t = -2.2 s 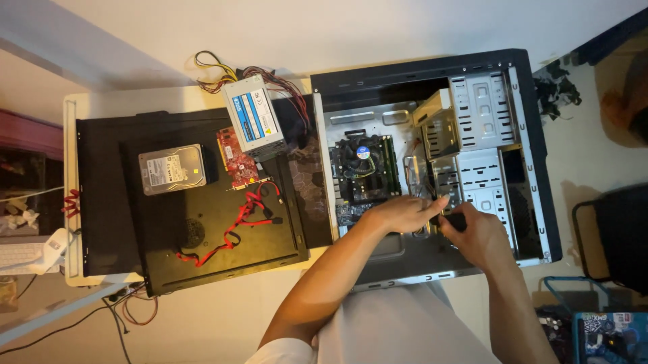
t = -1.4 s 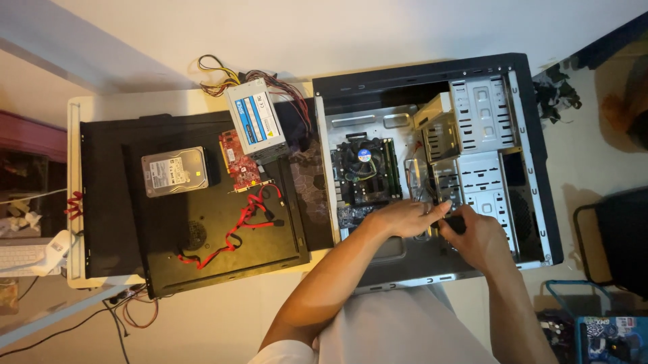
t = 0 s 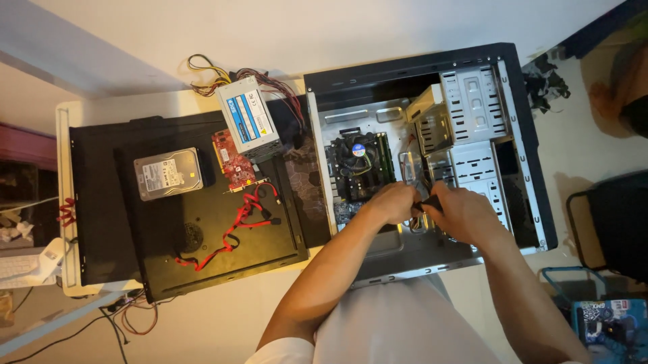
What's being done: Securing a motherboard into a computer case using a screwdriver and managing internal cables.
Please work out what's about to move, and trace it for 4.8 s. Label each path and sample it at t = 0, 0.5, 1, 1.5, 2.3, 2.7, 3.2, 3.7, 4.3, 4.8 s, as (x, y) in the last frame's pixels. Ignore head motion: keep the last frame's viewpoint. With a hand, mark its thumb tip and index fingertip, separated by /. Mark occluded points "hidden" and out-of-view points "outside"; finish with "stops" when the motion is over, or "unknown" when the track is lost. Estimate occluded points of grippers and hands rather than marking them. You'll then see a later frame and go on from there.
left hand: (421, 218)/(415, 213) (426, 217)/(421, 213) (424, 217)/(419, 215) (417, 217)/(416, 214) (422, 217)/(414, 213) (417, 219)/(407, 215) (420, 218)/(410, 213) (397, 207)/(398, 194) (403, 214)/(403, 191) (396, 209)/(402, 187)

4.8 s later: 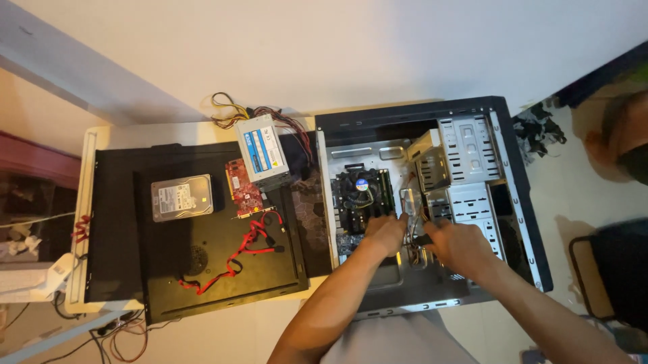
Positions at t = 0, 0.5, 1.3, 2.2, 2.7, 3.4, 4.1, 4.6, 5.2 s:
right hand: (429, 248)/(430, 230) (425, 249)/(433, 235) (430, 247)/(433, 230) (430, 246)/(434, 230) (431, 246)/(435, 232) (431, 248)/(436, 233) (427, 251)/(431, 238) (430, 253)/(439, 256) (425, 251)/(431, 255)

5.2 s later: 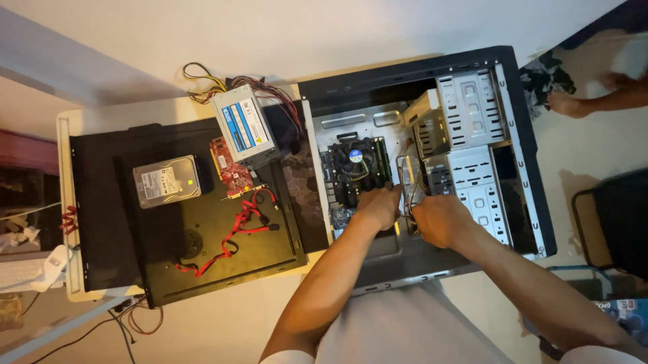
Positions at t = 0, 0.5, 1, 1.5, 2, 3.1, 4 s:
left hand: (396, 212)/(397, 193) (396, 211)/(397, 195) (395, 212)/(395, 196) (390, 210)/(392, 200) (394, 208)/(395, 192) (379, 210)/(395, 189) (380, 215)/(397, 183)

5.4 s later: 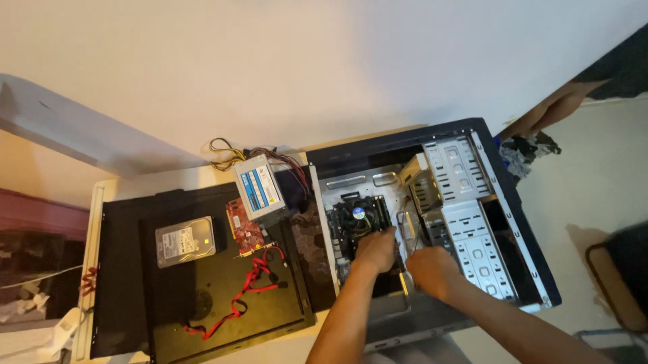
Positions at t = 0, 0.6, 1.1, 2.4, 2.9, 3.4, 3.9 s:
black-handled screwdriver: (405, 271) (414, 271) (410, 267) (427, 262) (417, 250) (413, 250) (409, 250)
open black computer case: (429, 233) (429, 233) (429, 220) stops
left hand: (391, 250)/(392, 232) (366, 278)/(336, 249) (347, 316)/(330, 280) (343, 311)/(329, 273) stops
right hand: (424, 264)/(423, 272) (434, 272)/(437, 280) (427, 268)/(430, 271) (429, 269)/(427, 261) (422, 251)/(422, 244) (417, 249)/(417, 243) (414, 250)/(414, 245)

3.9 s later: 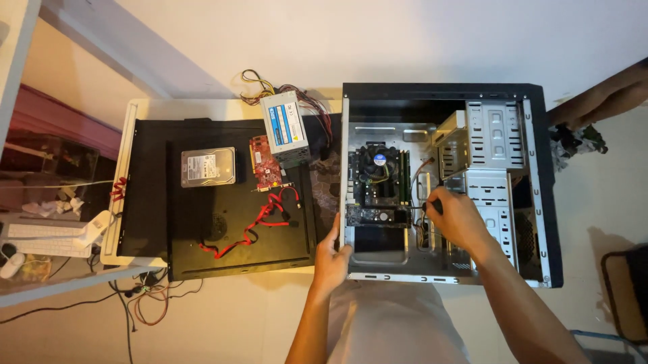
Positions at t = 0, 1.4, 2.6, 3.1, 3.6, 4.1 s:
black-handled screwdriver: (424, 207) (420, 207) (437, 146) (432, 144) (430, 144) (427, 146)
right hand: (429, 208)/(431, 204) (429, 216)/(425, 204) (443, 148)/(447, 136) (438, 143)/(442, 134) (436, 145)/(440, 135) (434, 149)/(436, 137)

